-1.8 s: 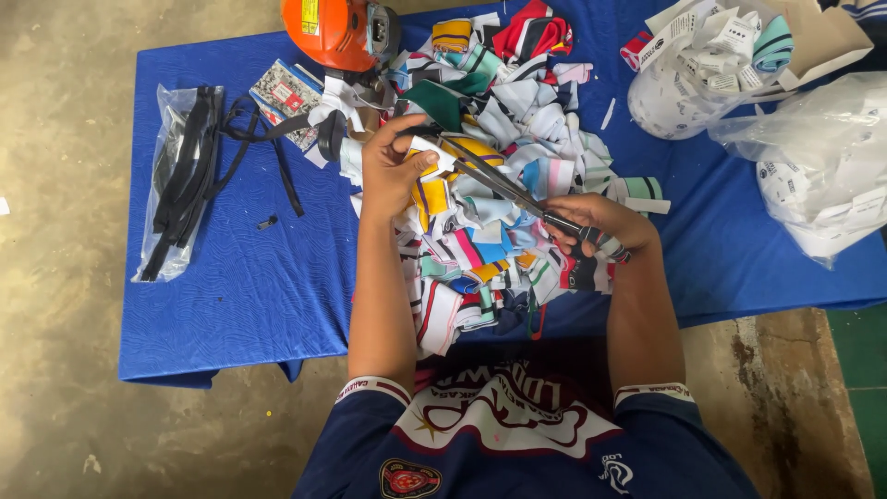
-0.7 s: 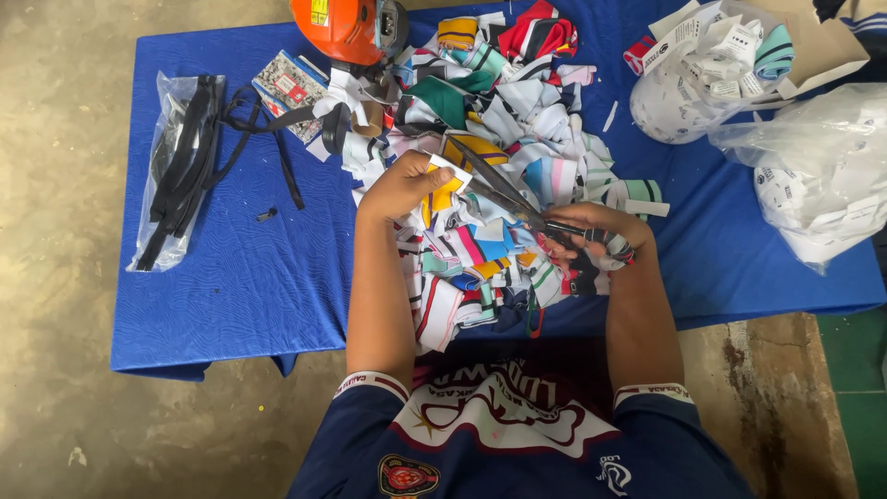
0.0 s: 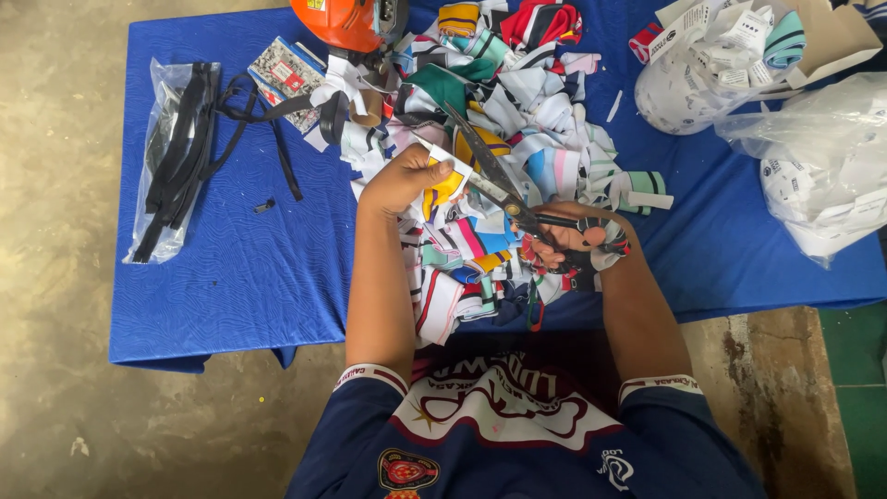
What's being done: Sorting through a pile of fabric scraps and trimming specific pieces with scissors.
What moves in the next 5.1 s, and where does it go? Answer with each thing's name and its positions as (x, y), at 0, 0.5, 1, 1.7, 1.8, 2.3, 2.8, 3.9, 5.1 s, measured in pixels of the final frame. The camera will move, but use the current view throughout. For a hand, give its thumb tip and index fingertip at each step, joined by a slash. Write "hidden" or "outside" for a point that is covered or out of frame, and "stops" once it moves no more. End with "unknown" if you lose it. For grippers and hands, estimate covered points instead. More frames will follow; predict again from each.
large black tailor's scissors: (516, 208) (524, 208) (516, 215) (526, 185) (540, 142) (583, 152) stops
yellow and white fabric strip with purple stripe: (442, 186) (448, 193) (444, 199) (453, 199) (449, 193) (450, 191) (458, 182) (469, 195) (516, 165)
left hand: (459, 163)/(456, 191) (448, 174)/(440, 201) (451, 186)/(437, 202) (460, 184)/(453, 198) (474, 170)/(466, 190) (488, 160)/(487, 161) (472, 160)/(469, 107) (470, 188)/(477, 187) (511, 185)/(516, 154)
right hand: (602, 241)/(527, 213) (614, 217)/(553, 236) (566, 252)/(535, 250) (547, 241)/(527, 200) (538, 213)/(542, 166) (551, 190)/(558, 157) (486, 150)/(485, 140) (482, 182)/(474, 166) (496, 166)/(503, 123)

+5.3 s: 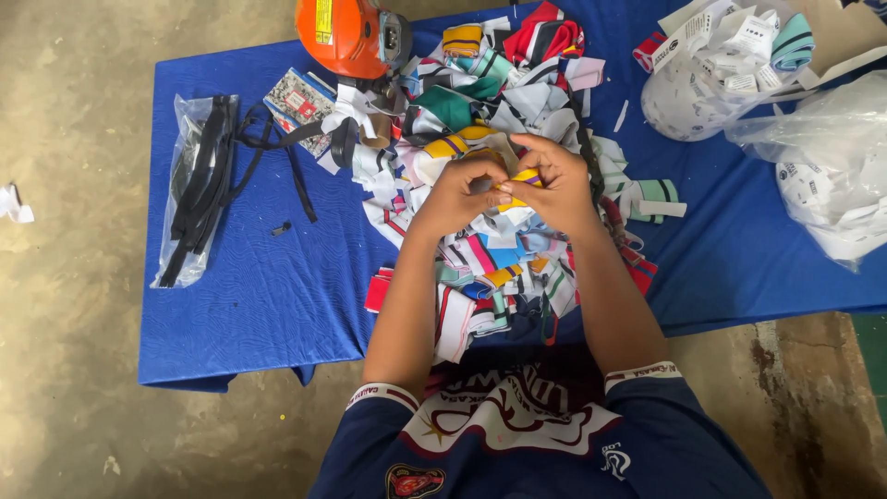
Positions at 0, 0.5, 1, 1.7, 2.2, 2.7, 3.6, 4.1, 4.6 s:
yellow and white fabric strip with purple stripe: (518, 186) (536, 174) (510, 181) (524, 158) (524, 163) (517, 152) (477, 176) (491, 182) (518, 196)
left hand: (516, 195)/(512, 190) (499, 198)/(486, 207) (497, 180)/(511, 181) (459, 183)/(460, 191) (437, 165)/(434, 166) (397, 162)/(390, 152) (463, 150)/(464, 140) (454, 149)/(455, 132) (478, 151)/(470, 134)
right hand: (502, 183)/(510, 140) (567, 143)/(586, 137) (491, 198)/(484, 155) (612, 120)/(608, 139) (657, 100)/(643, 125) (666, 118)/(651, 151) (470, 196)/(472, 155) (522, 210)/(523, 201) (565, 173)/(557, 143)

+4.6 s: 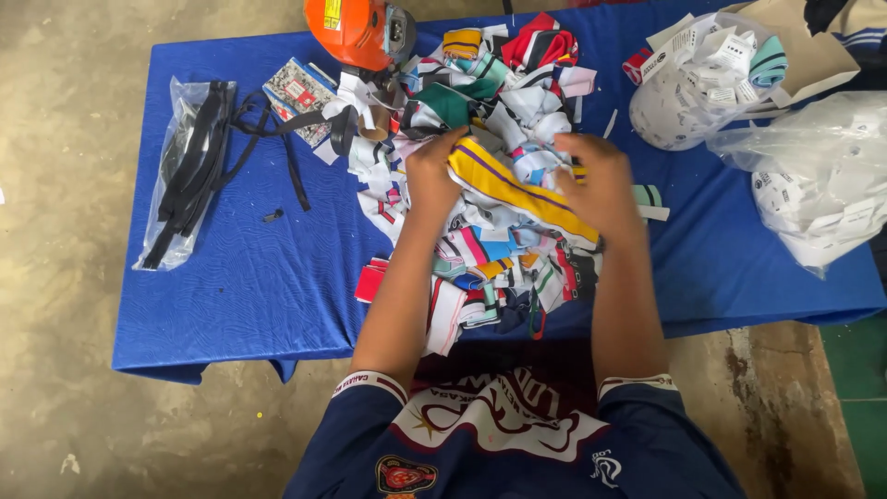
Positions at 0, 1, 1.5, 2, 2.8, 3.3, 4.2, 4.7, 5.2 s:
yellow and white fabric strip with purple stripe: (513, 191) (518, 168) (499, 190) (529, 162) (522, 148) (535, 148) (524, 130) (501, 167) (479, 164)
left hand: (476, 146)/(469, 128) (489, 186)/(482, 103) (463, 149)/(474, 135) (464, 160)/(480, 112) (506, 158)/(501, 129) (514, 196)/(522, 186) (507, 173)/(495, 138) (480, 161)/(483, 140) (453, 141)/(438, 115)
right hand: (559, 170)/(553, 140) (535, 181)/(525, 118) (532, 214)/(500, 174) (514, 170)/(495, 123) (514, 137)/(506, 87) (532, 91)/(527, 43) (518, 113)/(530, 53) (513, 130)/(516, 87) (495, 205)/(481, 153)

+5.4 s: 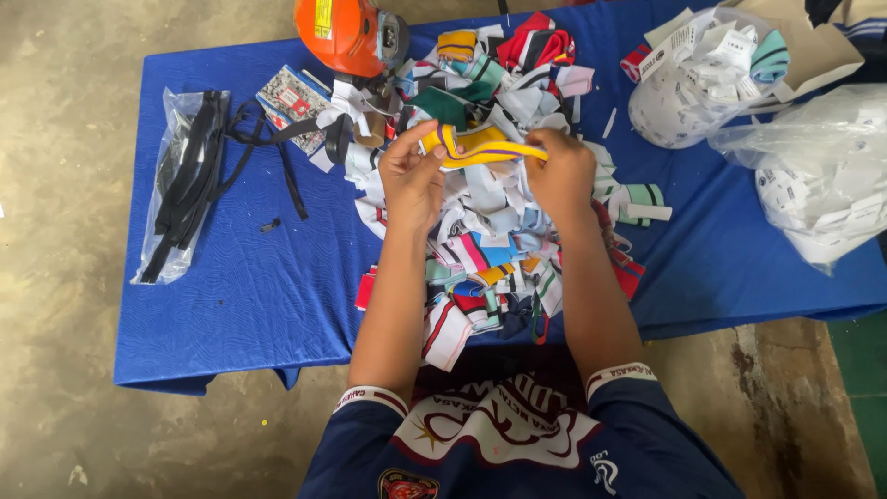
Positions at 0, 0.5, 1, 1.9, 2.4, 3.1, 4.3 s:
yellow and white fabric strip with purple stripe: (482, 147) (476, 162) (495, 155) (532, 167) (534, 174) (499, 131) (496, 165)
left hand: (448, 148)/(435, 121) (457, 151)/(465, 130) (486, 181)/(499, 168) (498, 199)/(489, 215) (487, 225)/(473, 240) (435, 142)/(436, 135) (483, 204)/(501, 182)
right hand: (532, 151)/(526, 137) (501, 173)/(475, 165) (521, 142)/(490, 165) (568, 128)/(555, 111) (600, 123)/(591, 115) (538, 135)/(569, 109) (507, 144)/(470, 151)

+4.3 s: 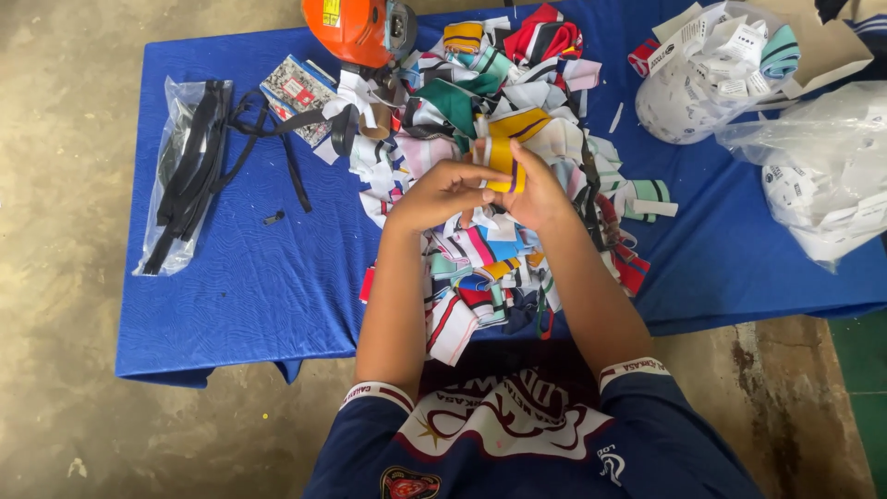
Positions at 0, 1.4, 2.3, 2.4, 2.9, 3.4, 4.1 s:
yellow and white fabric strip with purple stripe: (504, 159) (534, 157) (546, 163) (533, 172) (491, 163) (477, 159) (496, 146)
left hand: (492, 198)/(510, 177) (498, 185)/(501, 138) (478, 166)/(488, 163) (482, 146)/(485, 146) (479, 142)/(489, 156) (463, 136)/(467, 124) (442, 131)/(425, 147)
right hand: (515, 138)/(478, 145) (582, 120)/(568, 102) (593, 113)/(584, 105) (560, 125)/(552, 121) (486, 170)/(486, 187) (489, 172)/(487, 188) (555, 142)/(544, 146)

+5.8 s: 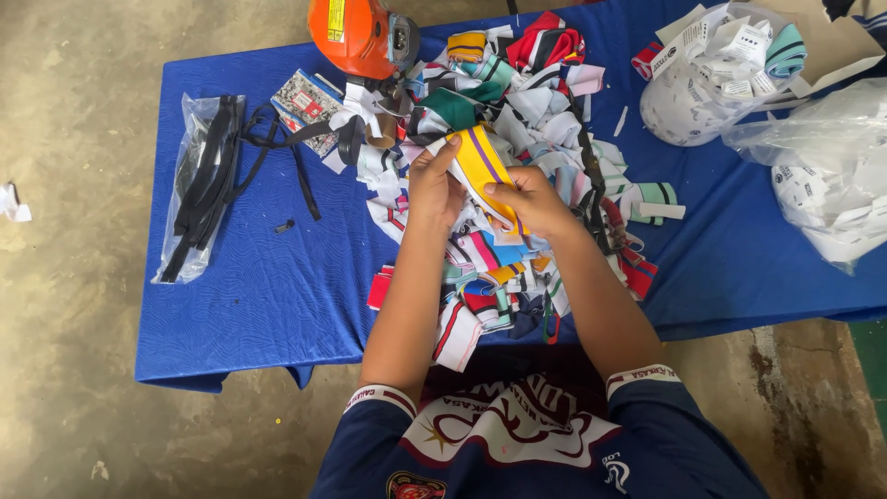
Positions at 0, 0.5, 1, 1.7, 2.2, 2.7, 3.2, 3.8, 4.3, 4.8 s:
yellow and white fabric strip with purple stripe: (482, 173) (478, 173) (480, 177) (503, 177) (504, 180) (528, 175) (505, 213) (503, 213) (503, 206) (496, 202)
left hand: (460, 138)/(463, 132) (440, 132)/(445, 123) (435, 133)/(442, 130) (493, 144)/(496, 147) (500, 152)/(502, 155) (476, 135)/(488, 142) (461, 135)/(476, 149) (502, 143)/(501, 156) (497, 146)/(503, 151) (490, 145)/(492, 145)
right hand: (482, 188)/(482, 198) (486, 196)/(506, 210) (492, 224)/(523, 226) (520, 166)/(508, 131) (530, 147)/(533, 115) (576, 136)/(604, 105) (494, 175)/(498, 146) (497, 160)/(499, 151) (512, 154)/(512, 147) (511, 159)/(510, 154)

